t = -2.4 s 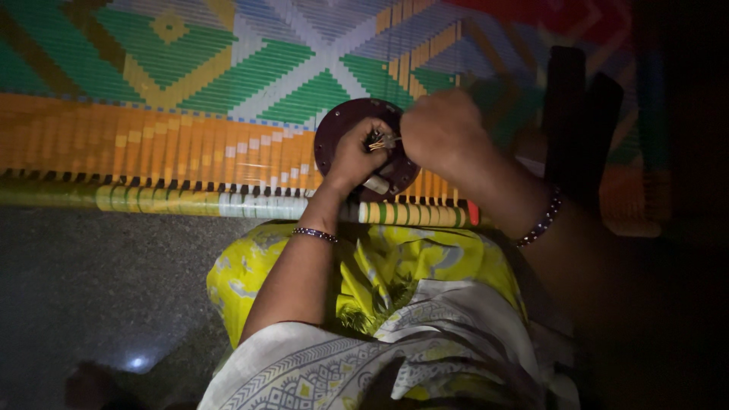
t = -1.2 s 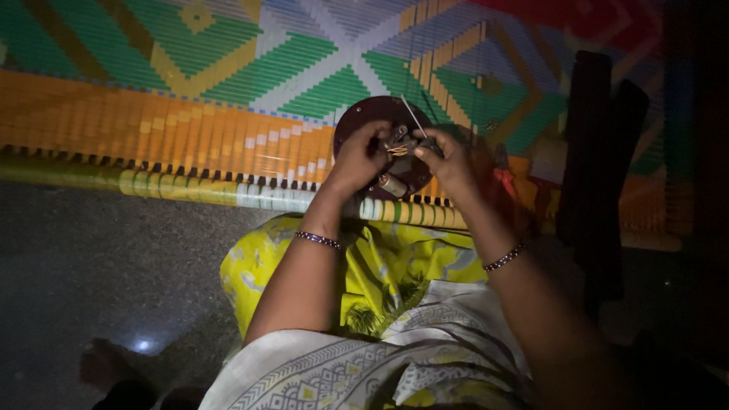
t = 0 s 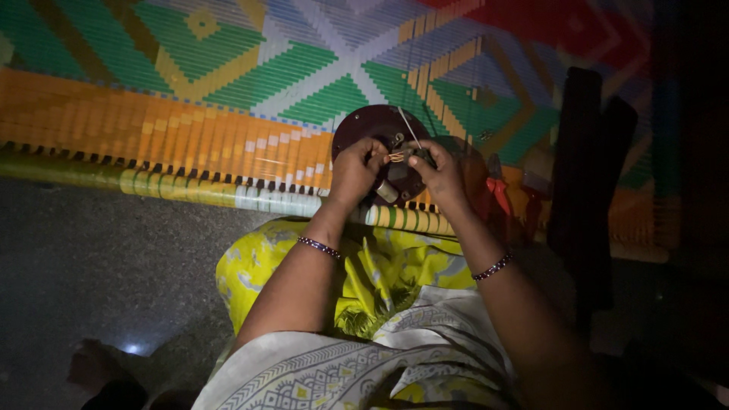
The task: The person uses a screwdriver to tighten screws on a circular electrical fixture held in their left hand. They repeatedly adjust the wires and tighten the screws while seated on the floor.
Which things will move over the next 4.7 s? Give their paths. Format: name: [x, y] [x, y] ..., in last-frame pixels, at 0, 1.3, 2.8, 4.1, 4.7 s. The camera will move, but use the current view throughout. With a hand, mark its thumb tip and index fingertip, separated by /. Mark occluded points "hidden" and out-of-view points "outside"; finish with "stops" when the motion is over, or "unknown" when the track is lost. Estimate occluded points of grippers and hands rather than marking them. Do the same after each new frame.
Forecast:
black-handled screwdriver: [418, 145] [420, 157] [419, 147] [419, 150] [460, 153]
right hand: [409, 159]/[411, 146] [405, 170]/[412, 144] [402, 163]/[406, 148] [400, 162]/[403, 147] [456, 169]/[453, 148]

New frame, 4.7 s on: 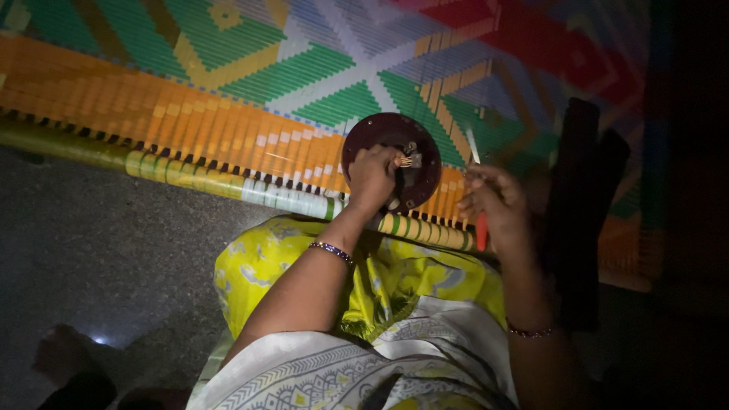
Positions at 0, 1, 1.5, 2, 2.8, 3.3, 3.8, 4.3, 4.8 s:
black-handled screwdriver: [478, 166] [482, 179] [480, 172] [455, 169] [455, 166] [451, 166] [449, 166] [445, 167] [439, 168]
right hand: [473, 182]/[471, 161] [465, 174]/[478, 155] [469, 168]/[467, 152] [464, 175]/[476, 145] [469, 174]/[470, 150] [467, 179]/[465, 153] [464, 176]/[463, 153] [458, 178]/[453, 156] [451, 181]/[445, 159]

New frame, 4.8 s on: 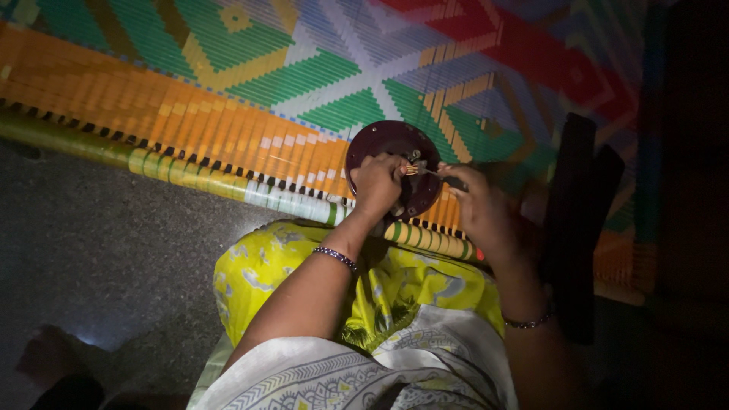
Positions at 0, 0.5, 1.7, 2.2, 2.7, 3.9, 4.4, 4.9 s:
black-handled screwdriver: [442, 177] [437, 177] [439, 174] [448, 169] [471, 171] [461, 171] stops
right hand: [454, 190]/[449, 168] [443, 187]/[442, 167] [428, 175]/[447, 167] [438, 158]/[455, 165] [474, 171]/[494, 159] [458, 172]/[484, 163] [461, 169]/[484, 160] [455, 169]/[476, 160]

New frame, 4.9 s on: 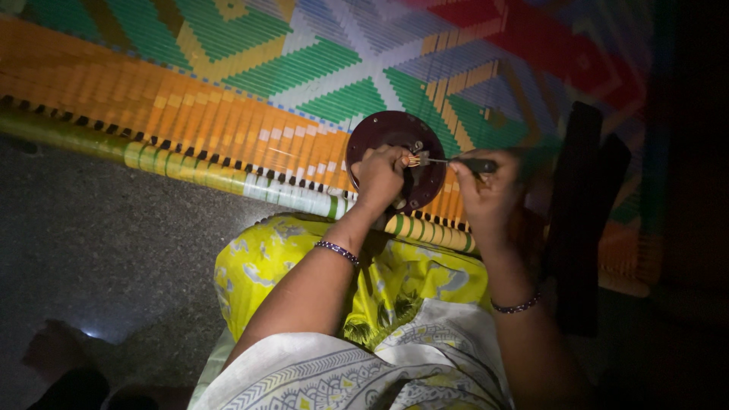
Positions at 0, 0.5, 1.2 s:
right hand: [457, 161]/[479, 152] [451, 174]/[462, 153] [458, 156]/[470, 141]

